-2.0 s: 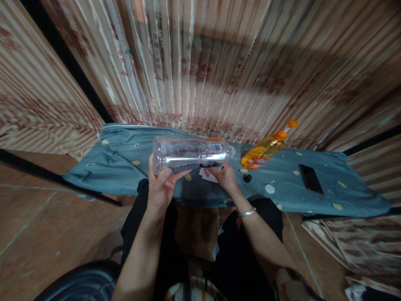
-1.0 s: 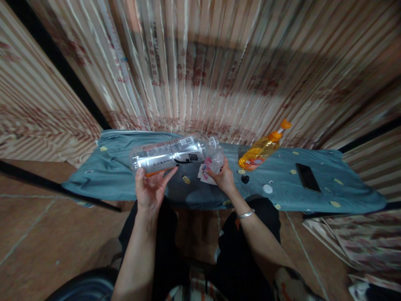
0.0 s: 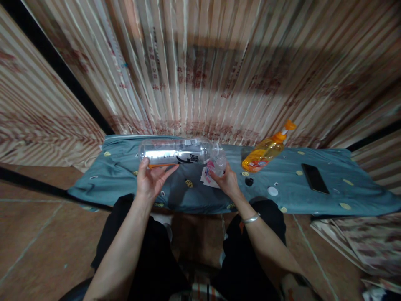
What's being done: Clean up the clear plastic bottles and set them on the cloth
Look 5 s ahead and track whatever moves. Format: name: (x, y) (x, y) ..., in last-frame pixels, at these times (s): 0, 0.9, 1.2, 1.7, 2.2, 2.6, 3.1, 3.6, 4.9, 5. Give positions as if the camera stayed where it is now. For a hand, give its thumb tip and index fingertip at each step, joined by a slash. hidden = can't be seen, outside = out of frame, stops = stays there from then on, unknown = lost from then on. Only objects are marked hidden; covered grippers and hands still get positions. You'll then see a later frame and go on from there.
left hand: (150, 156)/(157, 151) (145, 159)/(151, 150) (143, 160)/(152, 149) (145, 162)/(147, 146) stops

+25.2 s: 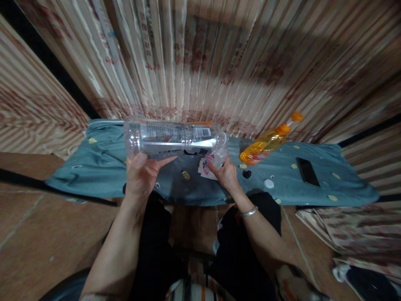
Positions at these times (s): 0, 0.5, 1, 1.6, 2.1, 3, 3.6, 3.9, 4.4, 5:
left hand: (148, 153)/(138, 123) (148, 153)/(138, 124) (149, 154)/(137, 122) (147, 152)/(139, 125) (146, 151)/(144, 129) (149, 150)/(142, 125) (150, 150)/(141, 123) stops

